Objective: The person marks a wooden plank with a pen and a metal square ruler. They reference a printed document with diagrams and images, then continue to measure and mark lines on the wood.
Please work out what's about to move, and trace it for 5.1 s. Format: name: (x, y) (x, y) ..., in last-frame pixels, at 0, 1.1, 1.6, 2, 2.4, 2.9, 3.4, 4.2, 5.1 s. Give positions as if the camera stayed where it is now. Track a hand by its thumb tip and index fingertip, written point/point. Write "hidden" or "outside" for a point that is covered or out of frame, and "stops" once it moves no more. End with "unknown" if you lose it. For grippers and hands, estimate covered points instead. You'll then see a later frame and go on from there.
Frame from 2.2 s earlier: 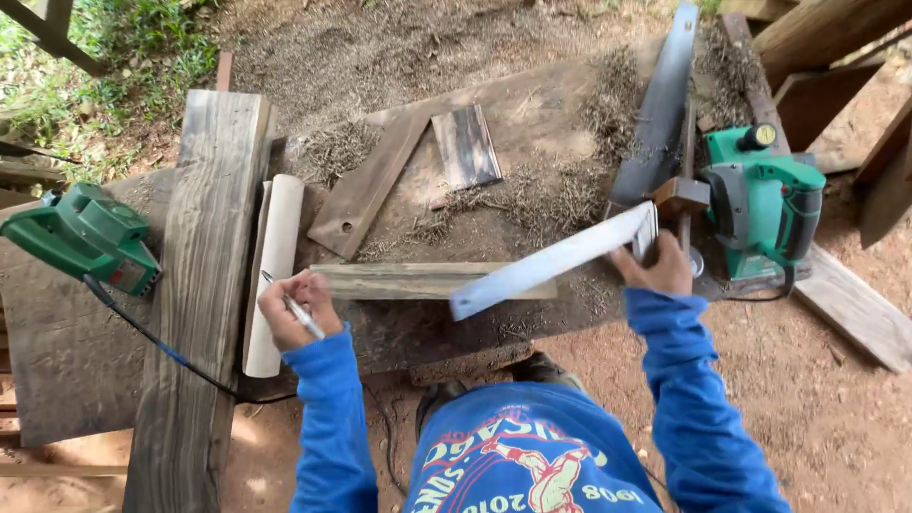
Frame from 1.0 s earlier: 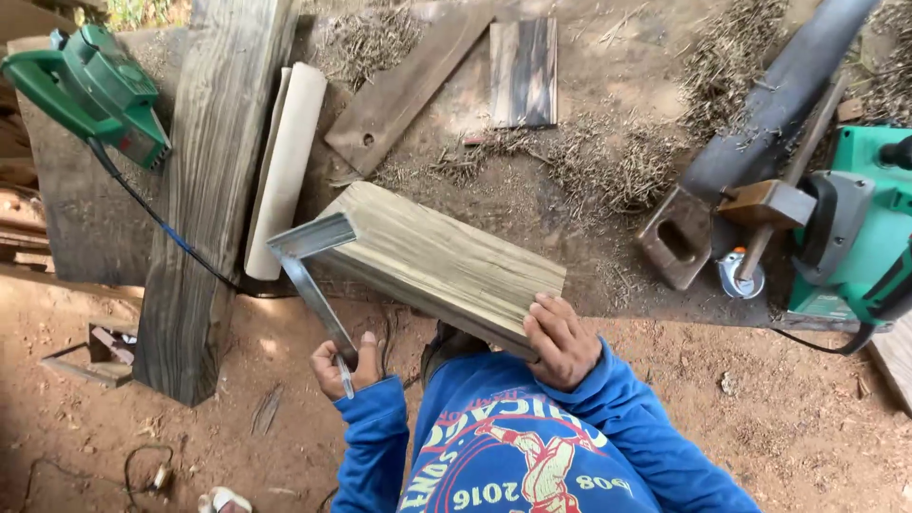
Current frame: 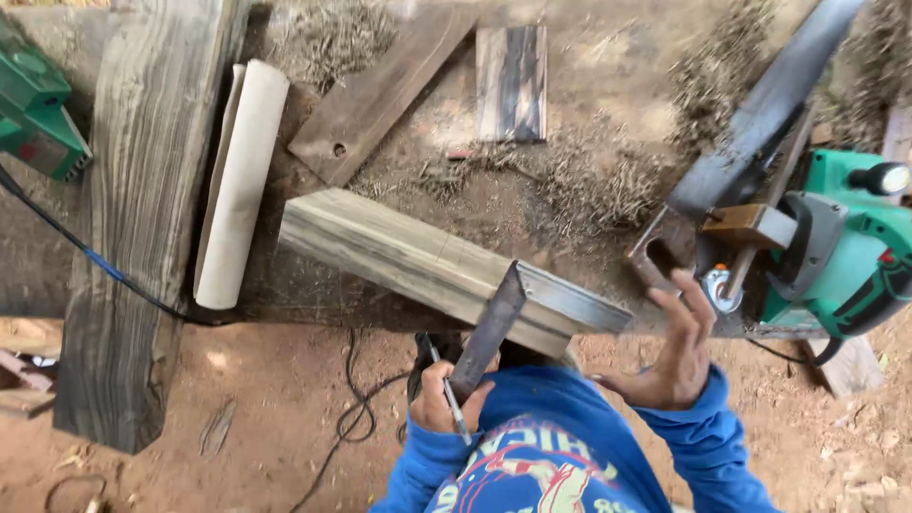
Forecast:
metal square ruler: (506, 302) (522, 295) (521, 296) (522, 295) (522, 296) (520, 296) (518, 296) (495, 310) (486, 292)
pen: (450, 399) (477, 356) (476, 355) (478, 354) (480, 355) (478, 355) (477, 353) (430, 345) (443, 354)
left hand: (488, 382)/(449, 367) (498, 331)/(494, 320) (500, 330)/(496, 319) (500, 331)/(497, 318) (502, 330)/(498, 319) (500, 332)/(496, 321) (499, 330)/(497, 319) (449, 322)/(447, 309) (468, 326)/(461, 314)
right hand: (584, 368)/(642, 292) (545, 339)/(529, 288) (544, 342)/(529, 290) (544, 341)/(530, 289) (546, 341)/(529, 289) (542, 339)/(528, 289) (545, 339)/(527, 288) (522, 349)/(503, 295) (513, 334)/(492, 283)

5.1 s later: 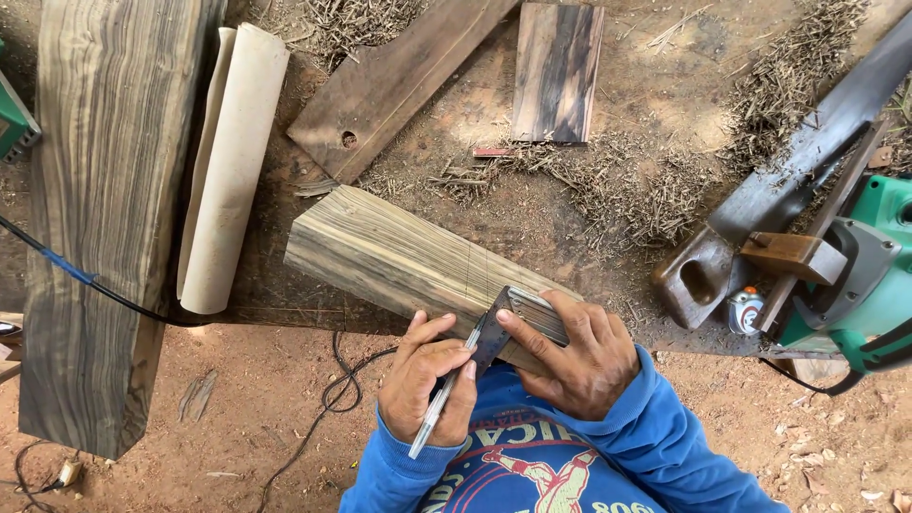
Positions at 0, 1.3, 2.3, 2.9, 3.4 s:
short striped wooden plank: (432, 278) (419, 270) (417, 266) (430, 277) (419, 297)
metal square ruler: (494, 322) (463, 307) (461, 313) (406, 283) (226, 205)
pen: (443, 395) (406, 380) (392, 404) (369, 387) (245, 316)
left hand: (472, 362)/(465, 351) (436, 350)/(428, 337) (412, 370)/(408, 366) (395, 353)/(376, 343) (284, 274)/(249, 280)
right hand: (521, 364)/(502, 314) (489, 355)/(467, 300) (490, 353)/(470, 297) (500, 377)/(560, 315) (506, 407)/(525, 375)

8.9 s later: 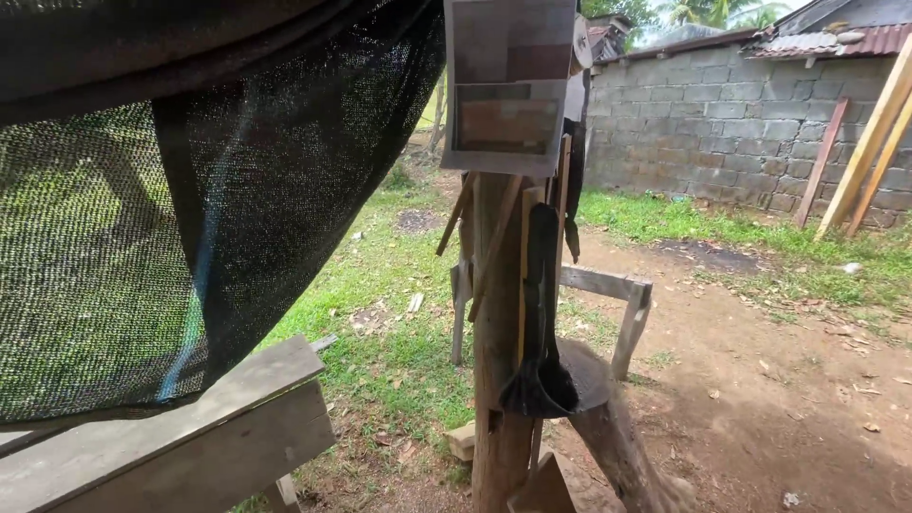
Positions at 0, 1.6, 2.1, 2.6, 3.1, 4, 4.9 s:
printed sheet with photos and diagrams: (507, 83) outside outside outside outside outside outside

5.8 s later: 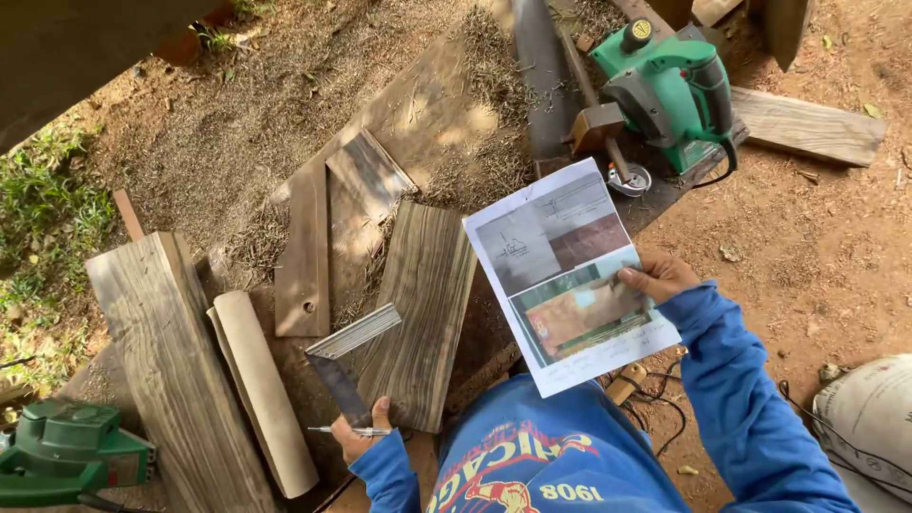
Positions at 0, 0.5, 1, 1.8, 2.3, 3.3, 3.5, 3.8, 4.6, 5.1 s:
metal square ruler: (332, 372) (337, 373) (331, 371) (326, 378) (326, 377) (322, 377) (322, 377) (323, 378) (335, 388) (349, 398)
pen: (351, 430) (359, 429) (353, 427) (350, 434) (352, 432) (348, 434) (347, 434) (349, 433) (366, 441) (378, 454)
printed sheet with photos and diagrams: (570, 276) (568, 268) (555, 268) (545, 272) stops
left hand: (384, 398)/(358, 412) (389, 399)/(362, 415) (385, 395)/(360, 412) (381, 401)/(359, 418) (383, 400)/(360, 417) (379, 401)/(355, 418) (379, 400)/(357, 417) (379, 398)/(356, 416) (390, 405)/(372, 428) (402, 415)/(388, 440)
right hand: (626, 277)/(614, 281) (624, 263)/(613, 270) (609, 260)/(600, 268) (600, 264)/(591, 268) (599, 262)/(591, 270) (597, 262)/(587, 265) stops

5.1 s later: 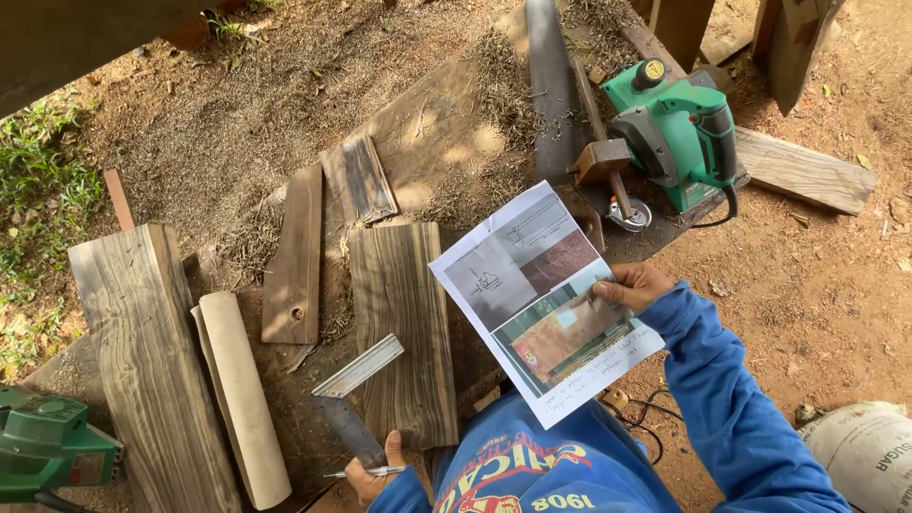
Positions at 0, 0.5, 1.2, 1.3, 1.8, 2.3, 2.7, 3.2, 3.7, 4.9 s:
short striped wooden plank: (402, 335) (403, 334) (403, 336) (403, 333) (424, 337) stops
metal square ruler: (339, 412) (343, 410) (342, 413) (345, 410) (365, 397) (492, 392) (480, 346) (485, 345) (497, 344) (498, 340)
pen: (365, 472) (369, 471) (368, 474) (369, 471) (359, 470) (395, 428) (348, 392) (357, 392) (331, 383) (368, 355)
printed sheet with photos and diagrams: (544, 302) (542, 301) (541, 301) (542, 300) (548, 206) (478, 161) stops
left hand: (392, 433)/(376, 458) (395, 435)/(381, 458) (397, 437)/(380, 460) (398, 435)/(380, 457) (390, 436)/(361, 442) (424, 444)/(399, 410) (371, 375)/(360, 368) (377, 375)/(370, 373) (344, 361)/(343, 351) (396, 345)/(391, 344)
right hand: (598, 291)/(589, 293) (597, 290)/(586, 292) (596, 289)/(584, 291) (596, 290)/(584, 291) (592, 235)/(586, 229) (504, 406)/(507, 402) (540, 349)/(542, 355) (542, 349)/(546, 353) (537, 345)/(541, 348) (533, 344)/(542, 350)

